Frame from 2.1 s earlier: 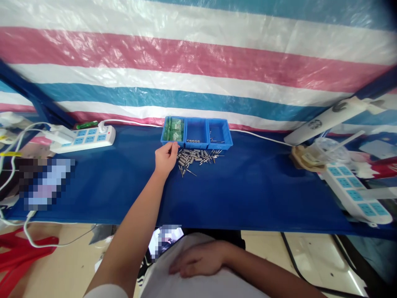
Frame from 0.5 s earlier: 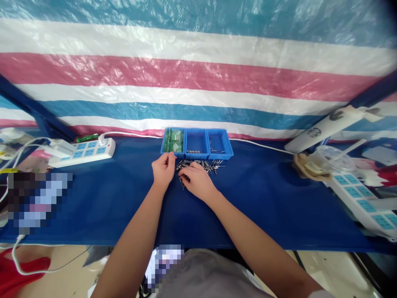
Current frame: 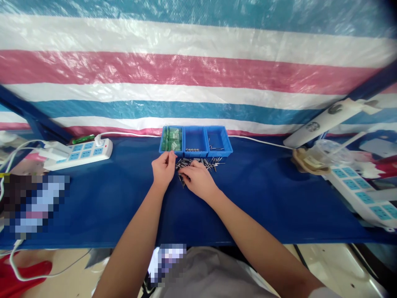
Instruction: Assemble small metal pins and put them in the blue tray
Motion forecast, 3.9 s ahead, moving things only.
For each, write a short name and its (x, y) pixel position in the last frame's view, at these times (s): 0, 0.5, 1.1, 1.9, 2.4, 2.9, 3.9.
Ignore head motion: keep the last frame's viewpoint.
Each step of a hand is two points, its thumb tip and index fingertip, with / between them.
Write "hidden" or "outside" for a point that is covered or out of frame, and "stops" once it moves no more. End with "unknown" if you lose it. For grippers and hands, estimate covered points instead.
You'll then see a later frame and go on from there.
small metal pin: hidden (178, 171) (190, 161) stops
left hand: (172, 152)/(176, 158) (174, 153)/(177, 158) (188, 163)/(189, 159) stops
right hand: (183, 174)/(178, 176) (184, 175)/(175, 175) (193, 164)/(189, 161) (191, 161)/(190, 158) stops

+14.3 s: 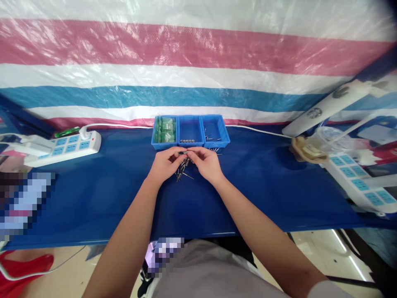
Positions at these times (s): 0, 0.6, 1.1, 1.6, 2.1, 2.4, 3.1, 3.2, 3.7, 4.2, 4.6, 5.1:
small metal pin: (185, 152) (186, 152) (185, 152) (184, 153) (187, 151) (189, 145) (196, 135) (195, 136) (192, 137) (194, 141) stops
right hand: (188, 152)/(186, 151) (188, 152)/(186, 151) (187, 153)/(185, 151) (186, 153)/(185, 151) (188, 153)/(191, 151) (192, 148)/(191, 143) (198, 130)/(194, 131) (198, 131)/(195, 133) (195, 133)/(195, 137) (195, 128)/(191, 129) (196, 132)/(193, 134) (201, 135)/(194, 140)

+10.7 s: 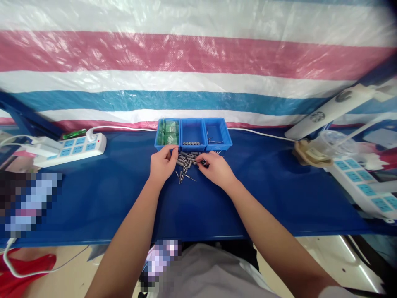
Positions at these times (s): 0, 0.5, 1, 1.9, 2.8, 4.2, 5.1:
small metal pin: hidden hidden (193, 165) (192, 153) (191, 158) stops
left hand: (176, 149)/(178, 148) (178, 149)/(179, 148) (178, 150)/(179, 149) (185, 157)/(186, 154) (189, 162)/(191, 158) (189, 160)/(190, 154) (190, 159)/(191, 155)
right hand: (202, 164)/(196, 163) (198, 166)/(191, 162) (198, 166)/(190, 162) (197, 156)/(196, 152) (193, 159)/(192, 156) stops

